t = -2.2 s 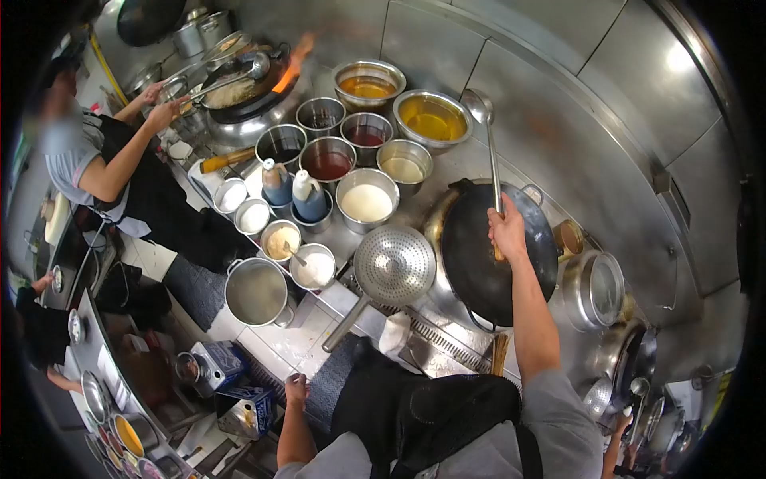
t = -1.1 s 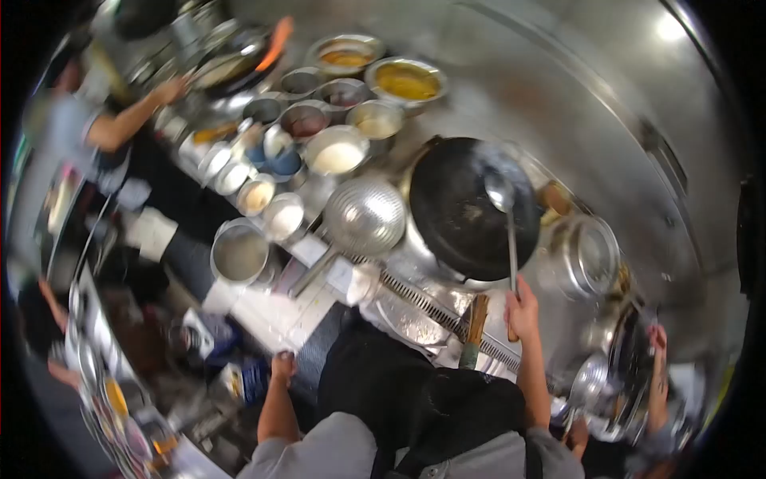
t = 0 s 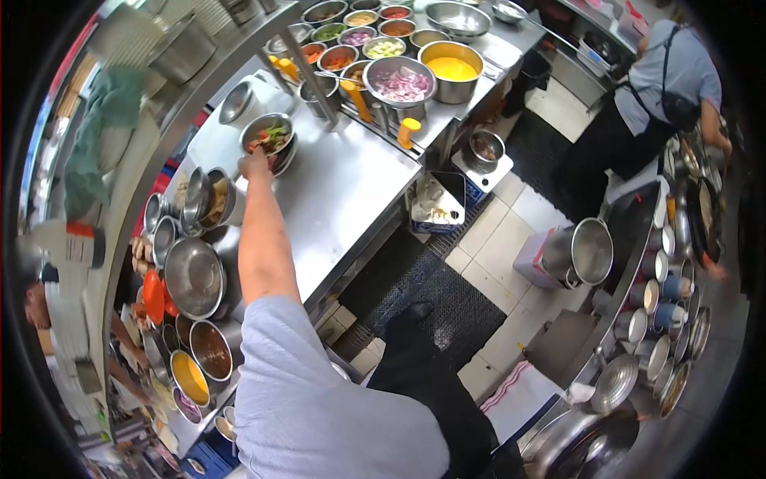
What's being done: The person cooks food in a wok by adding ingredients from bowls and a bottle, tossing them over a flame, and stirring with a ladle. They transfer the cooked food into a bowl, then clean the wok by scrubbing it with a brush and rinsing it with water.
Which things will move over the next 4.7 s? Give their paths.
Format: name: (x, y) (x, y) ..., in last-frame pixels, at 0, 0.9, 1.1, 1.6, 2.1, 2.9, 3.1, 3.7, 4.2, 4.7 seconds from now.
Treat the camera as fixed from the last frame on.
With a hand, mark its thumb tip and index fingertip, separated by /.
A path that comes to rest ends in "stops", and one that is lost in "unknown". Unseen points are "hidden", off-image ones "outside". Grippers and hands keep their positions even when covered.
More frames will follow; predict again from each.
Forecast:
long steel ladle with wooden grip: (565, 478) outside outside outside outside (678, 370) (677, 368) outside outside outside
small steel ingredient bowl: (431, 312) (596, 454) (610, 463) outside (622, 388) hidden hidden hidden hidden hidden

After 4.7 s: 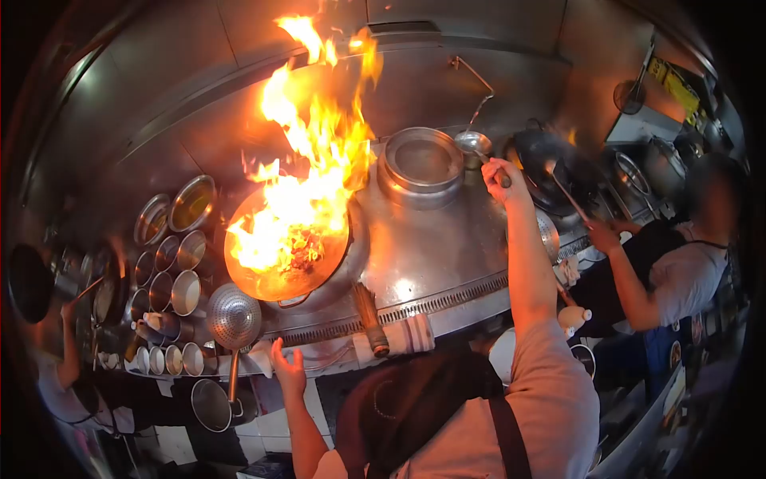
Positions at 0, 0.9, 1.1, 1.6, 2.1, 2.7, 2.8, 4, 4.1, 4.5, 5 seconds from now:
long steel ladle with wooden grip: (487, 162) (487, 155) (487, 157) (483, 159) (482, 160) (482, 161) (482, 161) (353, 264) (321, 259) (157, 293) (141, 311)
left hand: (298, 349)/(280, 337) (323, 371)/(306, 359) (325, 371)/(308, 360) (329, 372)/(313, 359) (330, 370)/(314, 358) (329, 371)/(314, 358) (329, 371)/(314, 358) (303, 325)/(286, 304) (270, 332)/(251, 315) (165, 331)/(142, 336) (171, 324)/(151, 324)
right hand: (492, 154)/(495, 159) (494, 145)/(501, 152) (493, 147)/(499, 153) (490, 151)/(497, 156) (489, 150)/(494, 156) (489, 155)/(493, 161) (488, 156)/(494, 162) (404, 297)/(389, 277) (379, 301)/(367, 280) (180, 308)/(177, 292) (152, 316)/(152, 304)

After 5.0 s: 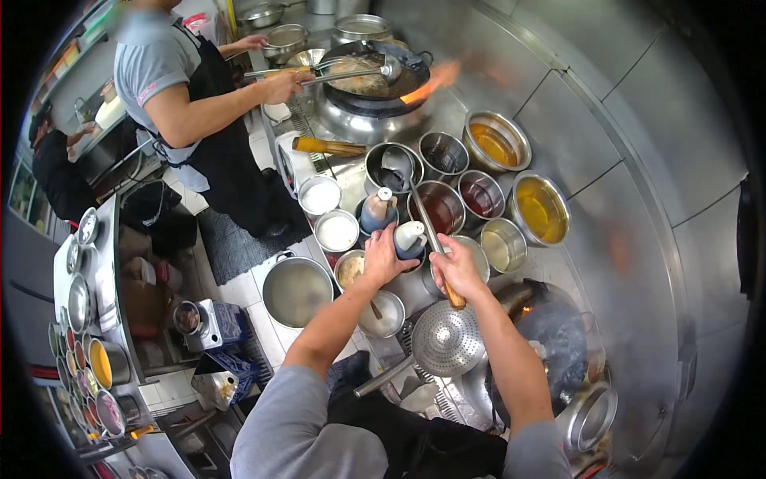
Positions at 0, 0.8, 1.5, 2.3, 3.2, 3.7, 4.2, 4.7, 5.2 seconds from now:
long steel ladle with wooden grip: (423, 216) (436, 218) (544, 418) (552, 421) (465, 194) (462, 195) (501, 213) (551, 405) (534, 432)
dark sauce bottle with white wrapped neck: (408, 239) (377, 251) (427, 351) (483, 347) (403, 244) stops
dark sauce bottle with small white cap: (378, 210) (378, 210) (378, 210) (378, 210) (378, 210) (378, 210) (381, 208) (373, 196) (473, 339)
left hand: (415, 261)/(396, 220) (402, 269)/(363, 229) (454, 374)/(460, 327) (501, 377)/(507, 321) (391, 229)/(364, 197) (375, 224)/(352, 199) (393, 224)/(368, 183) (390, 200)/(366, 170) (492, 347)/(496, 307)
right hand: (432, 253)/(438, 232) (444, 264)/(450, 241) (516, 470)/(534, 450) (514, 472)/(535, 459) (462, 226)/(473, 210) (459, 217)/(467, 208) (510, 259)/(509, 242) (521, 444)/(538, 430) (501, 471)/(520, 458)

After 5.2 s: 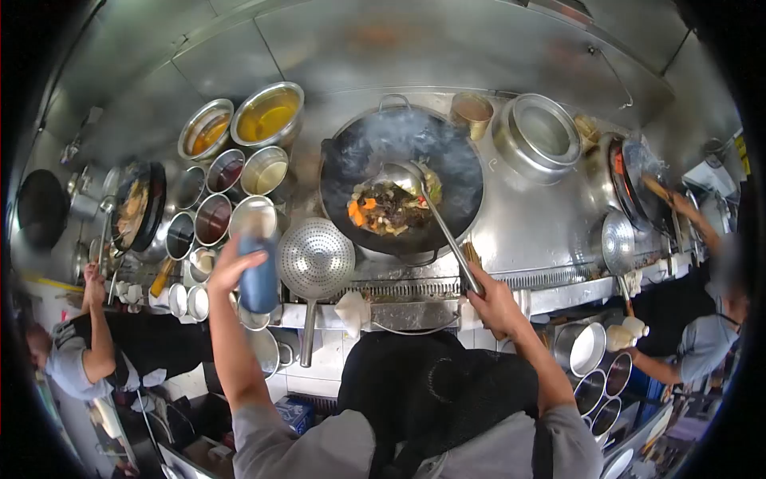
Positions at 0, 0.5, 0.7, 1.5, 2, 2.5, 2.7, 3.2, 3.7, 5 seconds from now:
long steel ladle with wooden grip: (445, 230) (479, 229) (477, 213) (420, 204) (425, 229) (476, 223) (450, 229) (499, 222) (323, 292) (199, 426)
dark sauce bottle with small white cap: (257, 263) (367, 234) (306, 261) (160, 285) (173, 260) (190, 271) stops
small metal seasoning spoon: (237, 312) (237, 312) (237, 312) (237, 312) (237, 312) (237, 312) (237, 312) (237, 312) (237, 312) (230, 296)
left hand: (261, 254)/(253, 225) (380, 226)/(369, 204) (309, 259)/(286, 225) (158, 268)/(141, 282) (187, 249)/(164, 259) (201, 278)/(186, 274) (397, 289)/(384, 258) (446, 286)/(436, 252) (318, 275)/(333, 272) (182, 434)/(199, 435)
right hand: (472, 291)/(473, 261) (503, 291)/(500, 262) (499, 272)/(498, 241) (438, 266)/(446, 237) (483, 280)/(461, 253) (491, 284)/(495, 257) (471, 268)/(469, 244) (535, 278)/(527, 258) (452, 344)/(400, 313) (222, 287)/(229, 288)

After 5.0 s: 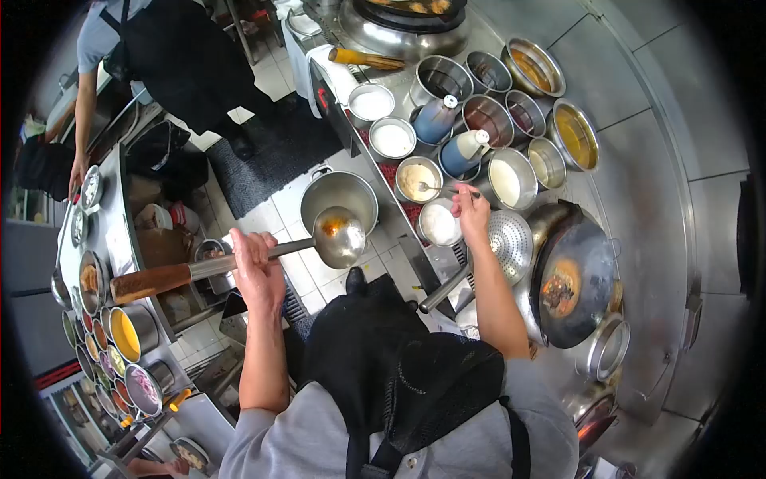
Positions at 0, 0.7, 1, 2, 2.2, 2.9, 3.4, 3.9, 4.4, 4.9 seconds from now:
long steel ladle with wooden grip: (269, 251) (294, 234) (317, 214) (325, 237) (327, 239) (305, 245) (304, 237) (320, 229) (263, 237) (265, 200)
small metal seasoning spoon: (445, 189) (469, 199) (486, 213) (486, 240) (486, 239) (472, 233) (460, 235) (486, 216) (409, 137) (430, 150)
left hand: (227, 231)/(250, 257) (252, 206)/(274, 238) (278, 180)/(300, 216) (273, 208)/(294, 239) (277, 210)/(297, 240) (254, 217)/(275, 247) (258, 211)/(279, 240) (268, 199)/(290, 232) (211, 222)/(235, 246) (222, 181)/(246, 206)
right hand: (463, 183)/(454, 184) (490, 198)/(480, 195) (515, 212)/(502, 211) (514, 243)/(502, 240) (514, 243)/(503, 240) (492, 246)/(480, 241) (483, 236)/(474, 234) (517, 224)/(506, 217) (426, 129)/(418, 133) (466, 150)/(454, 150)

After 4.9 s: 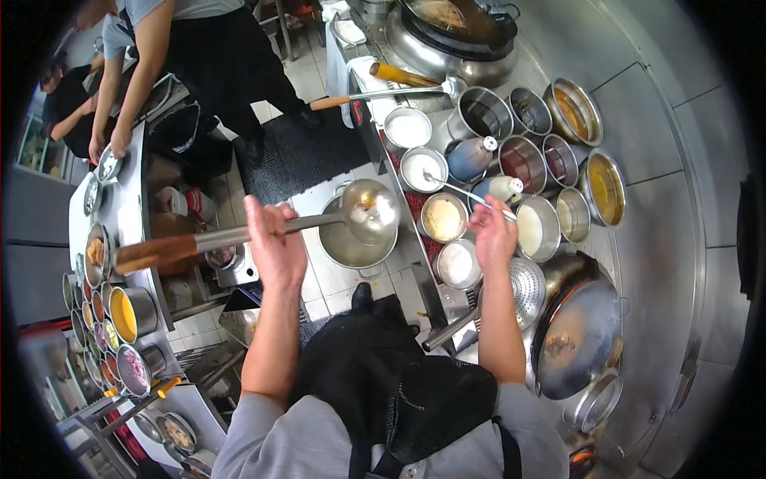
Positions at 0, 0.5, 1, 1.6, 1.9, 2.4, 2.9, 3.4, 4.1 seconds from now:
long steel ladle with wooden grip: (285, 226) (319, 216) (583, 443) (570, 400) (559, 411) (572, 397) (566, 402) (544, 440) hidden
small metal seasoning spoon: (462, 192) (464, 243) hidden hidden hidden hidden hidden hidden hidden
left hand: (242, 200)/(264, 229) (282, 180)/(291, 199) (594, 417)/(604, 416) (474, 417)/(484, 408) (472, 419)/(476, 411) (480, 422)/(485, 415) (478, 423)/(483, 416) (451, 419)/(456, 410) unknown
right hand: (498, 199)/(486, 196) (485, 259)/(489, 252) (576, 478)/(583, 440) (547, 427)/(564, 413) (549, 431)/(550, 415) (548, 421)/(566, 409) (553, 438)/(562, 422) (518, 449)/(536, 444) (427, 433)/(429, 417)

